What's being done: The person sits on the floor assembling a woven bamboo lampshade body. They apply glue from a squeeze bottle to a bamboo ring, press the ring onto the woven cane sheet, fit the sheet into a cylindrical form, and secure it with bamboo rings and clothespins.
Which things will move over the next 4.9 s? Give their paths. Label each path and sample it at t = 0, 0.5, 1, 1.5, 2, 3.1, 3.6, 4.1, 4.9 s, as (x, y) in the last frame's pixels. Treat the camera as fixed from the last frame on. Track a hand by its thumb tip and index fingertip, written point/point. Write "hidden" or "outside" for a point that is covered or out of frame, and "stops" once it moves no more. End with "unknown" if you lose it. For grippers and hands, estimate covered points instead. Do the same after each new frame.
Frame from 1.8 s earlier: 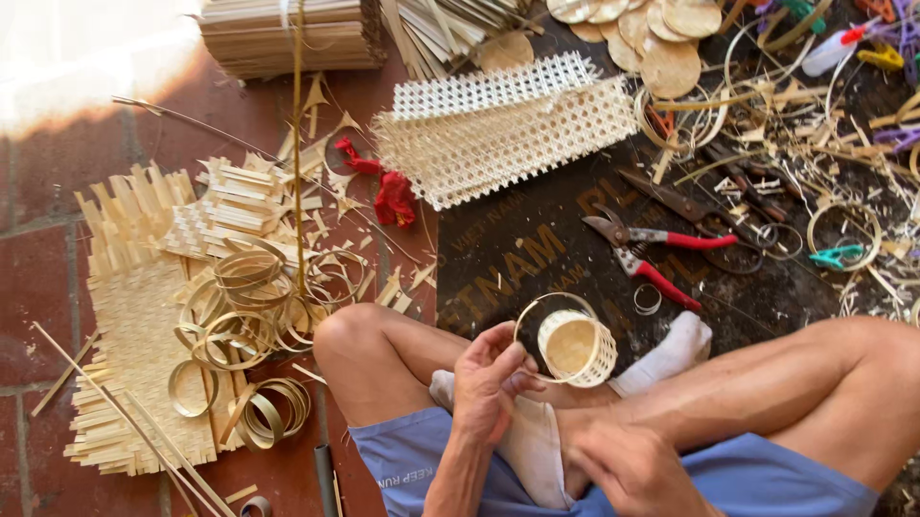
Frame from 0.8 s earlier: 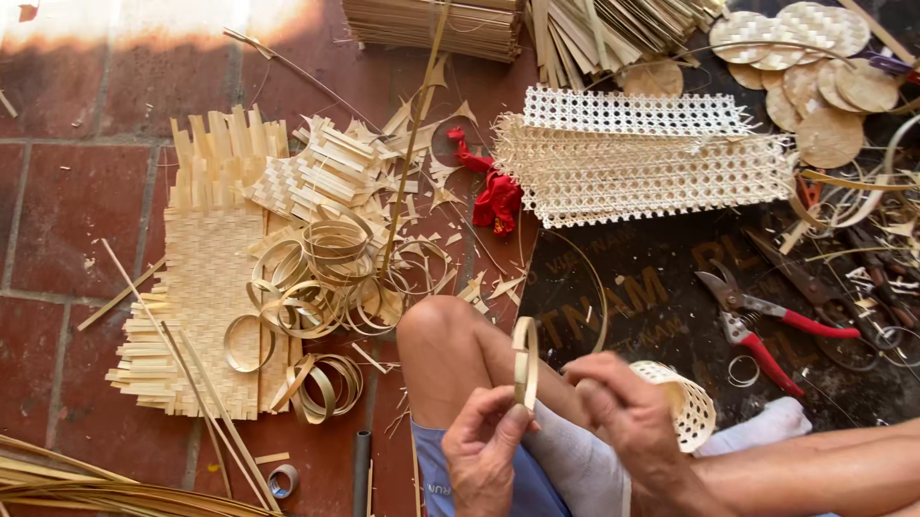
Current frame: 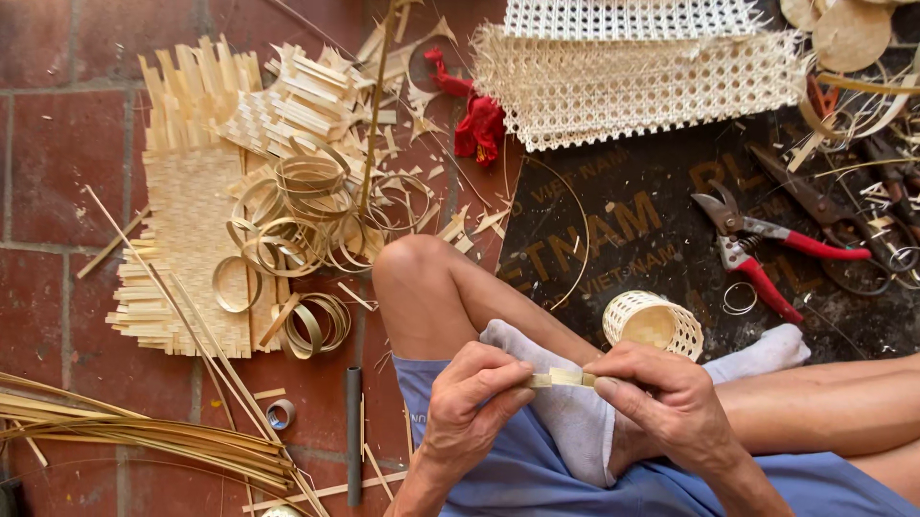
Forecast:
bamboo ring: (561, 378) (571, 392) (564, 396) (563, 396) (563, 400) (543, 391) (521, 369) (505, 353) (588, 359)
glue squeeze bottle with red cap: outside outside outside outside outside outside outside outside (729, 419)
left hand: (532, 390)/(530, 364) (560, 419)/(554, 391) (559, 423)/(552, 393) (559, 422)/(556, 396) (561, 437)/(553, 417) (539, 430)/(537, 402) unknown
right hand: (603, 388)/(592, 374) (595, 409)/(588, 400) (587, 414)/(578, 400) (583, 414)/(577, 399) (567, 438)/(579, 430) (573, 448)/(589, 435) outside outside (740, 445)/(751, 379)

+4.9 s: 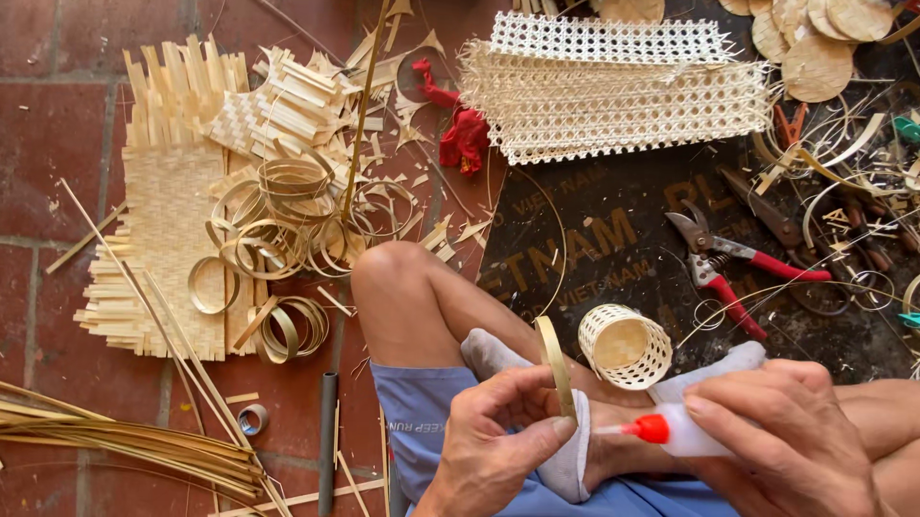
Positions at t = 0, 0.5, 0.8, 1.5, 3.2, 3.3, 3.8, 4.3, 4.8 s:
bamboo ring: (556, 369) (552, 371) (547, 370) (529, 364) hidden hidden hidden (488, 370) (523, 349)
glue squeeze bottle with red cap: (687, 429) (604, 469) (596, 470) (628, 411) outside (915, 93) outside stops
purple clothespin: hidden hidden hidden hidden hidden hidden outside outside (572, 376)
yellow clothespin: hidden hidden hidden hidden hidden hidden hidden (831, 241) (560, 282)
left hand: (565, 428)/(565, 381) (544, 414)/(552, 369) stops
right hand: (697, 455)/(707, 391) (615, 502)/(611, 438) (608, 504)/(596, 442) (624, 432)/(623, 378) (913, 92)/outside outside outside outside (583, 395)/(574, 364)

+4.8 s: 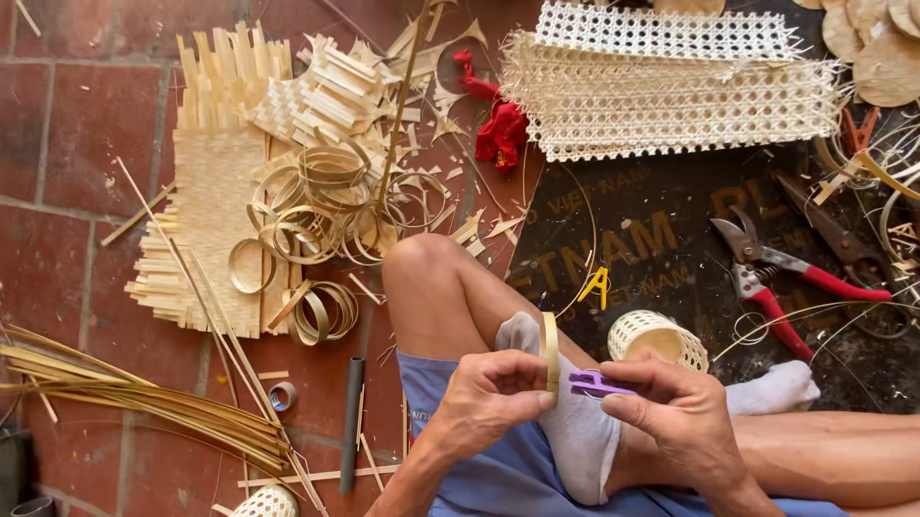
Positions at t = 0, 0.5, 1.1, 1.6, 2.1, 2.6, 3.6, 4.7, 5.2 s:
bamboo ring: (551, 355) (554, 358) (561, 355) (564, 354) (566, 351) (575, 350) (614, 383) outside hidden
purple clothespin: (599, 385) (589, 402) (596, 400) (598, 400) (583, 401) (589, 405) (612, 391) outside hidden
yellow clothespin: (595, 287) (595, 287) (595, 287) (595, 287) (593, 290) (590, 267) (596, 324) outside hidden
left hand: (549, 401)/(557, 378) (553, 408)/(561, 389) (559, 402)/(570, 385) (561, 401)/(572, 384) (548, 389)/(568, 370) (550, 385)/(563, 291) (563, 382)/(544, 326) unknown
right hand: (611, 406)/(603, 373) (599, 424)/(591, 391) (612, 422)/(596, 374) (606, 429)/(592, 383) (619, 309)/(602, 301) (601, 273)/(581, 245) (648, 373)/(643, 358) outside unknown

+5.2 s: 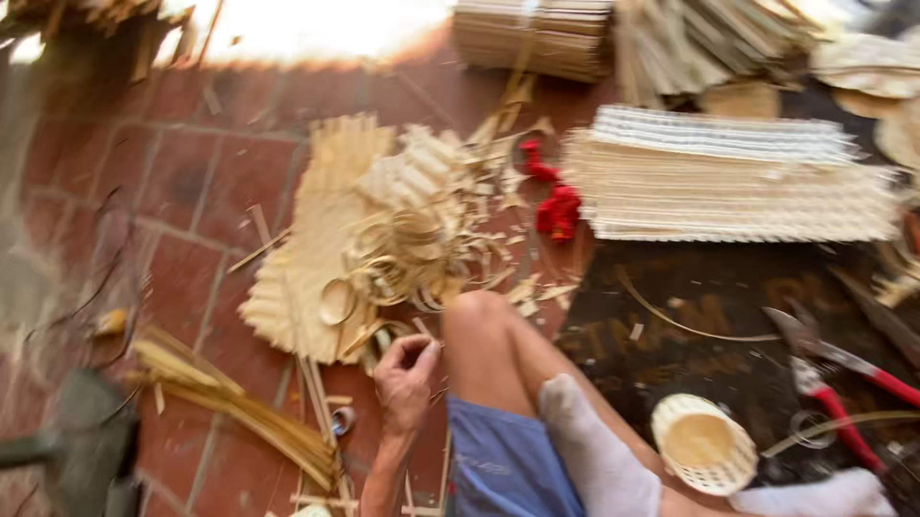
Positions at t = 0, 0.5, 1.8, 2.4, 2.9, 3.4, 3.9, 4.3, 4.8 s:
woven cane cylinder: (703, 444) (703, 444) (703, 444) (703, 444) (703, 444) (703, 444) (703, 444) (697, 418) (699, 420)
bamboo ring: hidden hidden (702, 455) (683, 439) (690, 445) (698, 449) (684, 425) (681, 443) (697, 441)
left hand: (432, 347)/(431, 341) (469, 259)/(450, 262) (643, 428)/(652, 414) (641, 399)/(651, 393) (633, 398)/(654, 401) (648, 427)/(677, 431) (656, 388)/(662, 372) (676, 401)/(686, 387) (633, 399)/(636, 377)

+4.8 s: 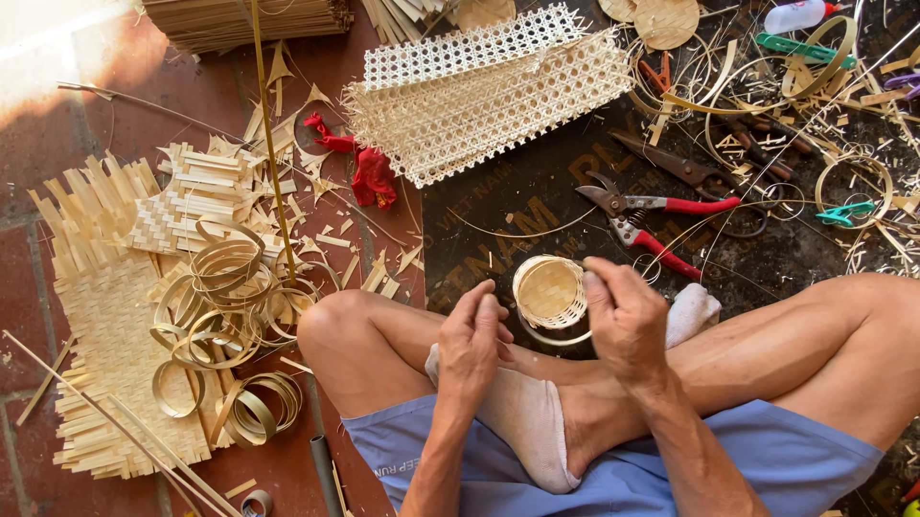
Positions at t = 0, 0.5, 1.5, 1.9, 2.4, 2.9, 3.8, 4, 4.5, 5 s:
woven cane cylinder: (551, 292) (562, 297) (564, 291) (559, 288) (554, 291) (557, 290) (532, 252) (524, 266) (522, 258) (537, 317)
bamboo ring: (556, 309) (620, 298) (561, 284) (557, 282) (553, 284) (556, 283) (531, 251) (522, 265) (520, 258) (536, 313)
left hand: (500, 303)/(497, 284) (562, 263)/(565, 261) (543, 300)/(524, 276) (533, 292)/(521, 276) (528, 293)/(520, 281) (535, 275)/(524, 278) (503, 239)/(502, 247) (496, 253)/(496, 262) (493, 237)/(490, 252) (518, 295)/(502, 309)
right hand: (586, 274)/(590, 261) (639, 289)/(638, 266) (593, 273)/(595, 257) (590, 278)/(593, 258) (584, 275)/(585, 261) (586, 270)/(591, 261) (556, 229)/(560, 220) (548, 246)/(551, 237) (547, 235)/(550, 227) (564, 297)/(567, 287)

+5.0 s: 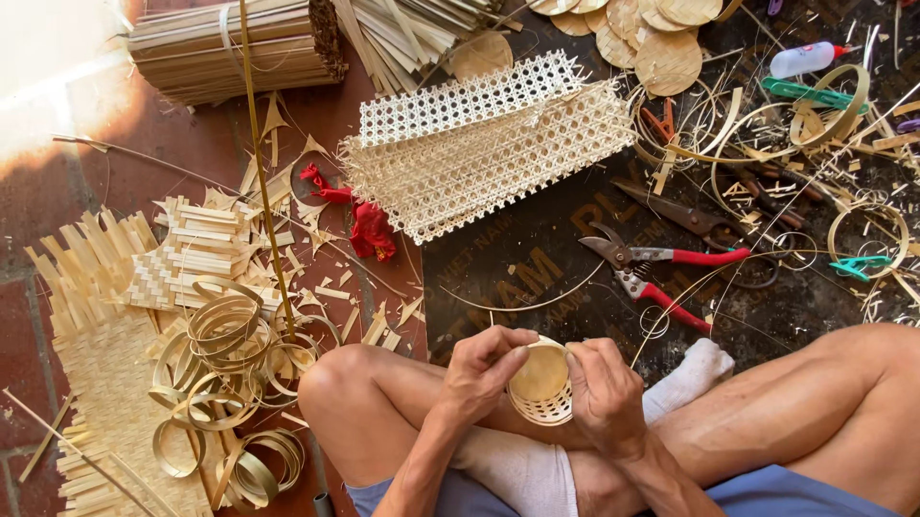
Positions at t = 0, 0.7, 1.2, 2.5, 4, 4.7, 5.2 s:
woven cane cylinder: (542, 382) (542, 306) (542, 310) (547, 309) (543, 304) (549, 323) (552, 333)
bamboo ring: (540, 372) (540, 299) (541, 303) (546, 301) (543, 304) (549, 321) (552, 329)
left hand: (521, 351)/(505, 365) (519, 276)/(515, 247) (520, 275)/(526, 261) (522, 270)/(536, 260) (523, 322)/(507, 289) (517, 310)/(516, 294) (516, 312)/(521, 301)
right hand: (569, 356)/(572, 346) (563, 274)/(567, 269) (558, 278)/(565, 274) (560, 277)/(566, 285) (568, 322)/(579, 301) (570, 281)/(576, 290) (563, 300)/(559, 291)

